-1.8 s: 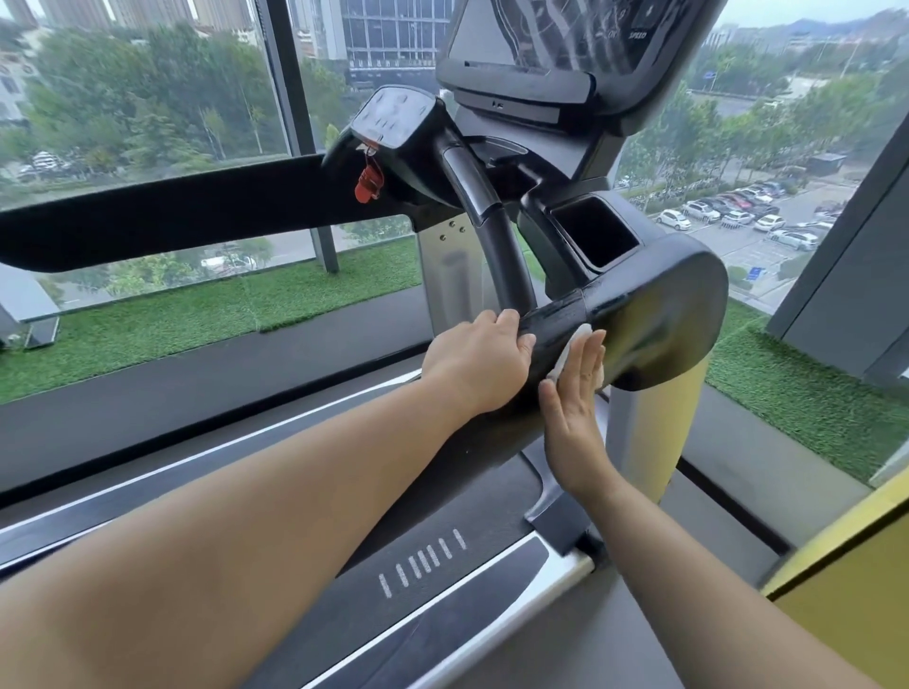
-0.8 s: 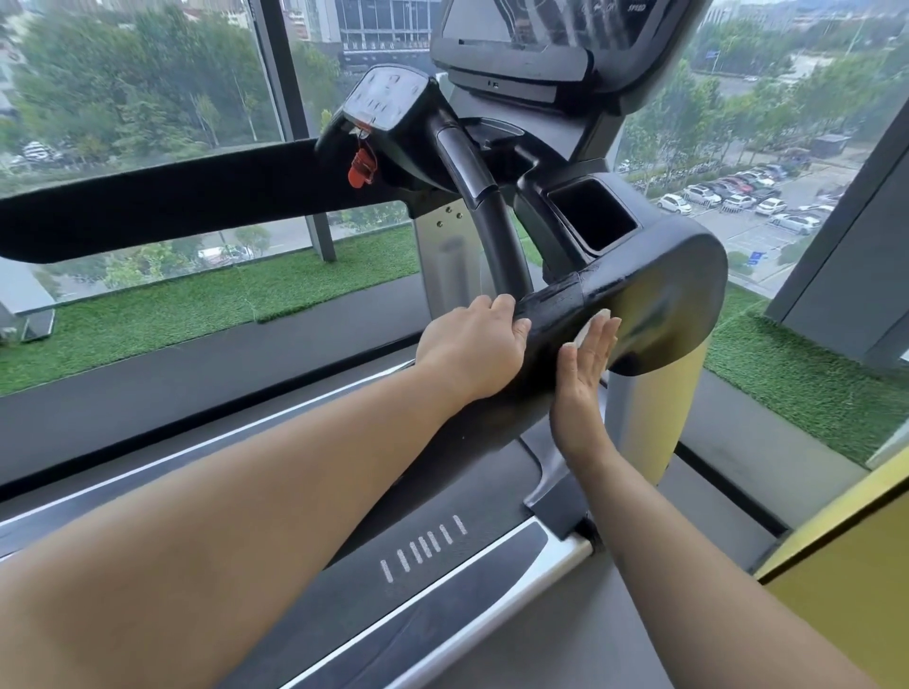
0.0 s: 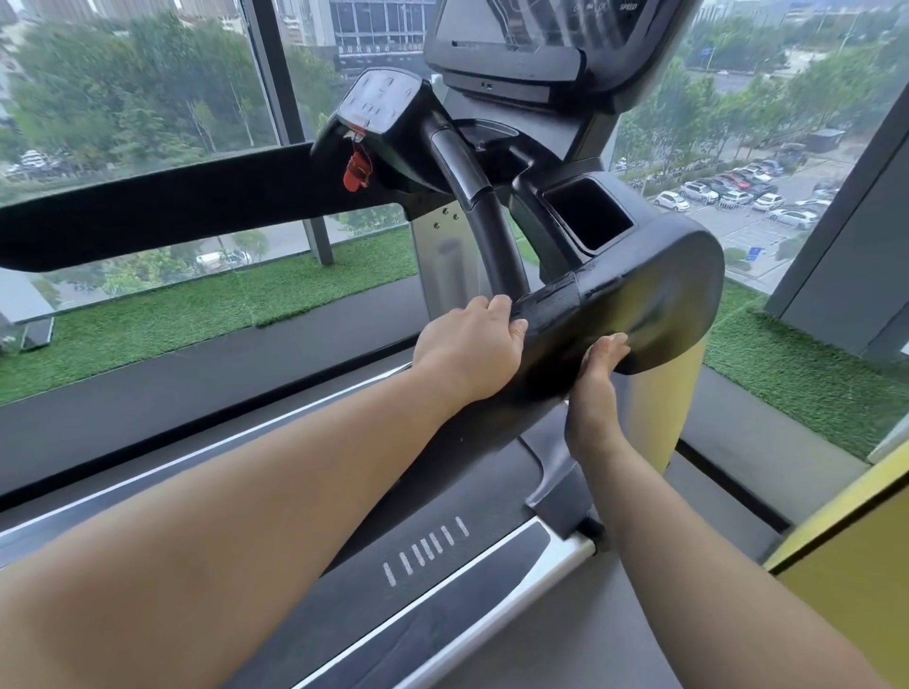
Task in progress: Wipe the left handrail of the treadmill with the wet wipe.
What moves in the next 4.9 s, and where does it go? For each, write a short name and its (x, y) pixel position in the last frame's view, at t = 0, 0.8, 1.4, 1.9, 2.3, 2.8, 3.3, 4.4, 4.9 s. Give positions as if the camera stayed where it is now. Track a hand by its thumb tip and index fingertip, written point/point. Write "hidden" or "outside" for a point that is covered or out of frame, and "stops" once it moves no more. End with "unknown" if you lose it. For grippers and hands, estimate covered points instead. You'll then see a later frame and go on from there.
white wet wipe: (598, 351) (603, 340) (532, 368) (533, 384) (547, 391) (536, 397) (588, 357) (500, 399) (528, 371)
left hand: (518, 313)/(501, 311) (518, 312)/(502, 309) (517, 311)/(504, 307) (515, 312)/(503, 307) (514, 311)/(503, 309) (513, 310)/(504, 305) (514, 309)/(507, 299) (409, 350)/(417, 357) (408, 350)/(417, 355)
right hand: (598, 333)/(611, 328) (593, 336)/(613, 329) (490, 394)/(535, 344) (507, 403)/(553, 365) (533, 395)/(565, 373) (522, 398)/(553, 377) (572, 346)/(592, 338) (472, 421)/(505, 369) (503, 383)/(543, 346)

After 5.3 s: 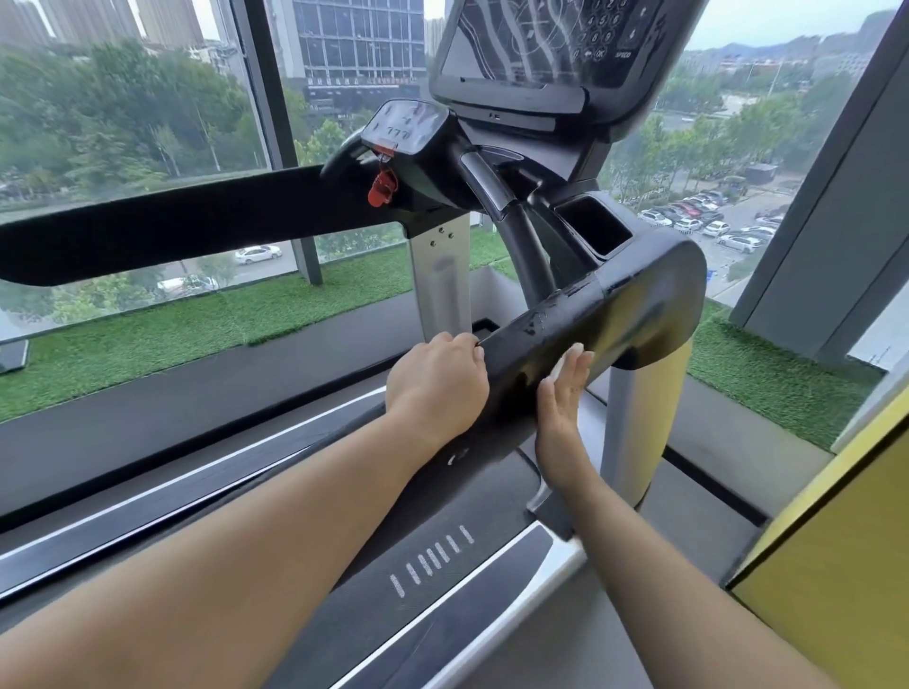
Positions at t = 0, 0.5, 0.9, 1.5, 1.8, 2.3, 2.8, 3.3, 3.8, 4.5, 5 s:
white wet wipe: (564, 364) (556, 366) (543, 372) (547, 390) (598, 361) (571, 383) (573, 370) (529, 396) (518, 397) (531, 387) (487, 425)
left hand: (469, 336)/(469, 344) (471, 337)/(471, 344) (471, 336)/(471, 338) (471, 336)/(471, 344) (471, 337)/(473, 348) (470, 336)/(472, 342) (470, 337)/(472, 340) (468, 334)/(469, 340) (466, 334)/(474, 340) (468, 333)/(472, 344) (401, 383)/(390, 406)
right hand: (540, 376)/(573, 343) (527, 375)/(569, 346) (521, 381)/(555, 349) (531, 395)/(561, 377) (592, 350)/(601, 355) (576, 355)/(574, 365) (556, 368)/(577, 357) (491, 420)/(530, 369) (473, 433)/(510, 371) (491, 408)/(531, 355) (449, 461)/(484, 390)

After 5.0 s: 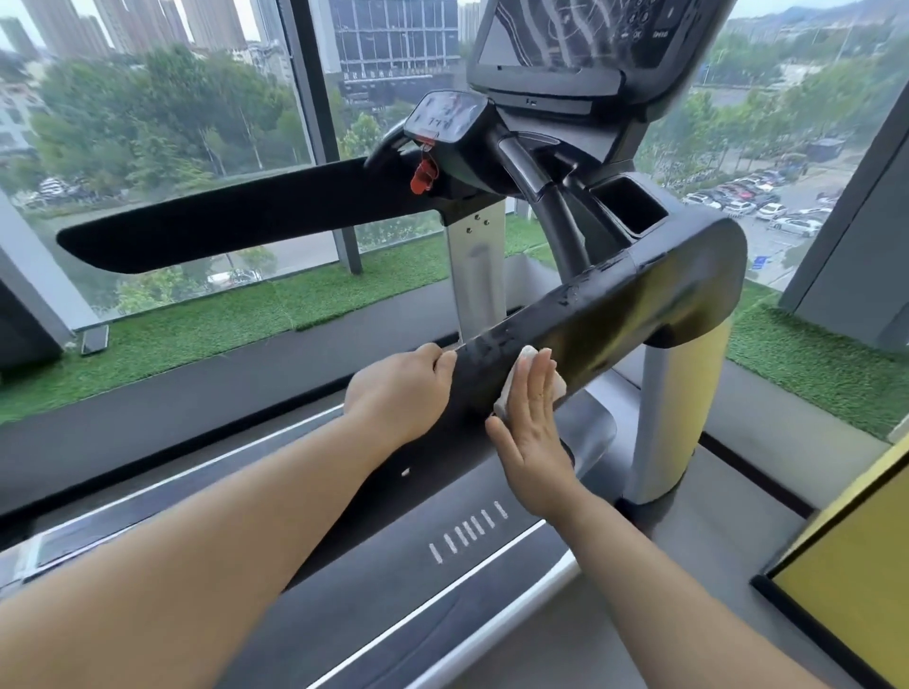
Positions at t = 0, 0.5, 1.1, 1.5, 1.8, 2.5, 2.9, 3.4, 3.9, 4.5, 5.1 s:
white wet wipe: (524, 384) (534, 381) (552, 349) (545, 353) (533, 372) (502, 412) (499, 413) (508, 423) (525, 413) (523, 369) (468, 420)
right hand: (490, 414)/(521, 353) (500, 407)/(532, 353) (518, 364)/(558, 325) (518, 368)/(555, 329) (509, 394)/(530, 344) (472, 425)/(520, 386) (461, 436)/(511, 384) (485, 425)/(529, 401) (501, 406)/(536, 390) (483, 383)/(530, 339) (421, 457)/(460, 390)

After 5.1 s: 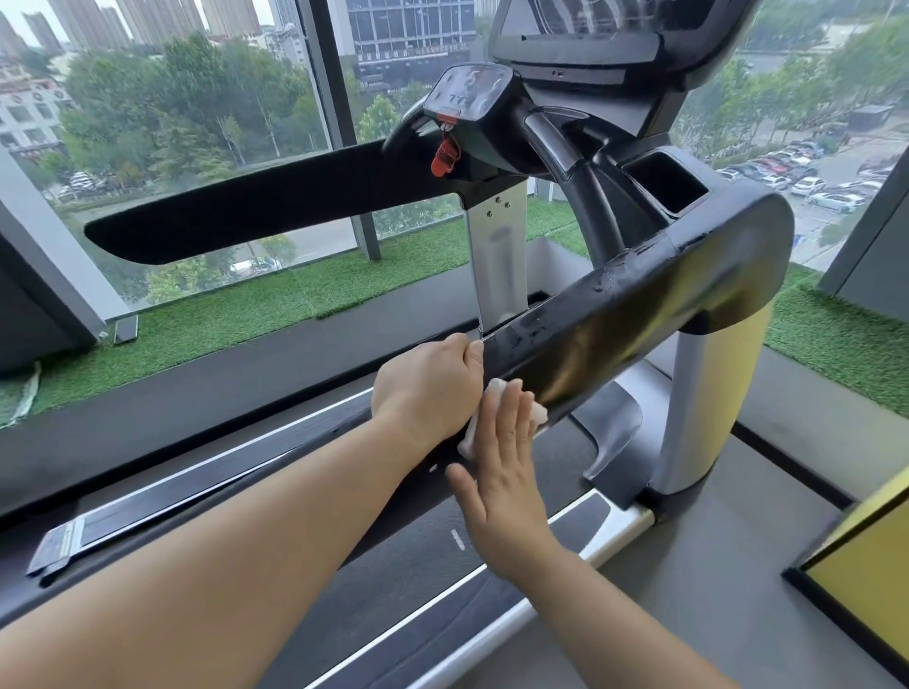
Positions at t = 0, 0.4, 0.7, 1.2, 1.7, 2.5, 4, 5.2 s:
white wet wipe: (498, 415) (508, 412) (555, 389) (558, 394) (563, 400) (553, 377) (452, 446) (473, 436)
left hand: (475, 332)/(462, 361) (474, 333)/(464, 362) (474, 334)/(463, 359) (474, 333)/(463, 360) (475, 333)/(460, 365) (445, 328)/(463, 344) (371, 375)/(367, 420) (370, 376)/(364, 423)
right hand: (450, 454)/(489, 384) (452, 439)/(510, 378) (520, 405)/(565, 365) (523, 400)/(575, 375) (540, 394)/(579, 384) (517, 387)/(571, 354) (395, 485)/(449, 414) (430, 454)/(494, 407)

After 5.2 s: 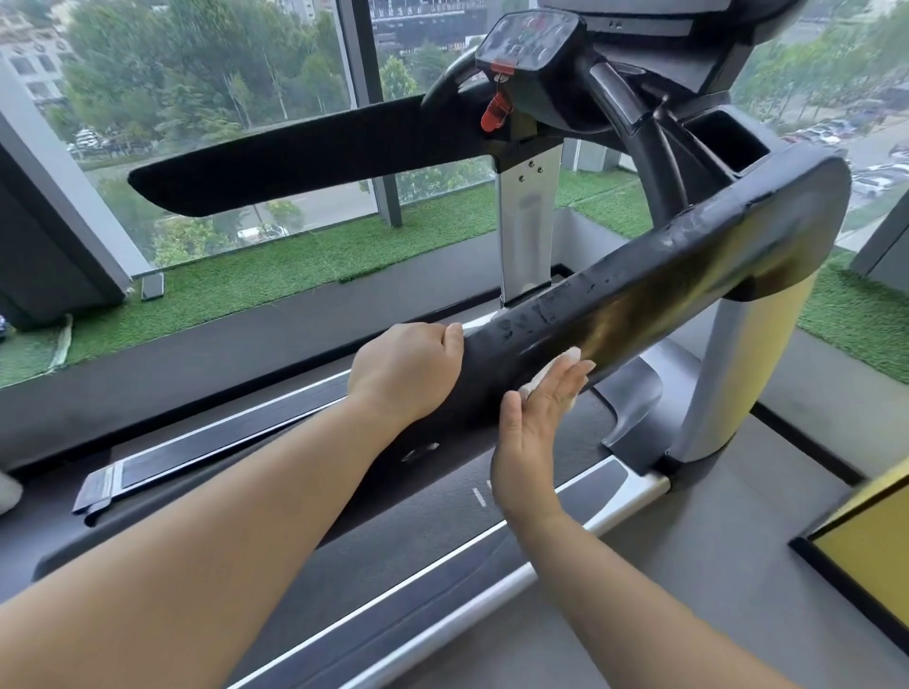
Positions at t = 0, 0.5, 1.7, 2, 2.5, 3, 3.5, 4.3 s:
white wet wipe: (551, 374) (538, 390) (515, 379) (454, 436) (494, 437) (495, 435) (521, 396) (422, 437)
left hand: (452, 314)/(443, 360) (455, 314)/(443, 359) (446, 315)/(444, 358) (445, 313)/(439, 366) (384, 352)/(385, 382) (383, 350)/(376, 392) (375, 351)/(374, 387) (375, 358)/(384, 388)
right hand: (512, 388)/(571, 348) (490, 404)/(552, 360) (479, 410)/(511, 348) (404, 471)/(447, 404) (485, 435)/(524, 413) (481, 430)/(510, 410) (485, 396)/(551, 374) (362, 478)/(419, 399)

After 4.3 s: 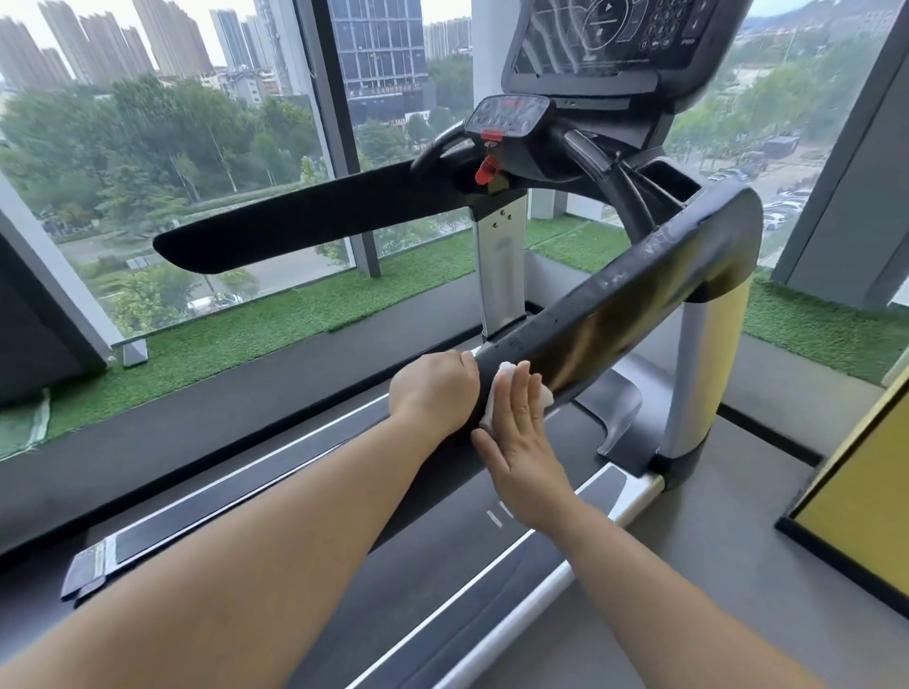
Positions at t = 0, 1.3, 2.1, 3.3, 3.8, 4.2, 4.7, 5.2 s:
white wet wipe: (513, 395) (513, 405) (518, 411) (486, 437) (461, 463) (492, 415) (471, 430) (477, 448)
left hand: (460, 346)/(461, 373) (463, 344)/(459, 372) (458, 354)/(461, 377) (419, 374)/(416, 409) (418, 375)/(416, 406) (418, 374)/(417, 404) (419, 375)/(415, 409) (419, 374)/(413, 410)
right hand: (473, 431)/(503, 370) (480, 439)/(506, 372) (496, 428)/(534, 388) (452, 451)/(504, 409) (416, 504)/(455, 438) (448, 434)/(490, 382) (425, 462)/(465, 398) (448, 459)/(503, 427)

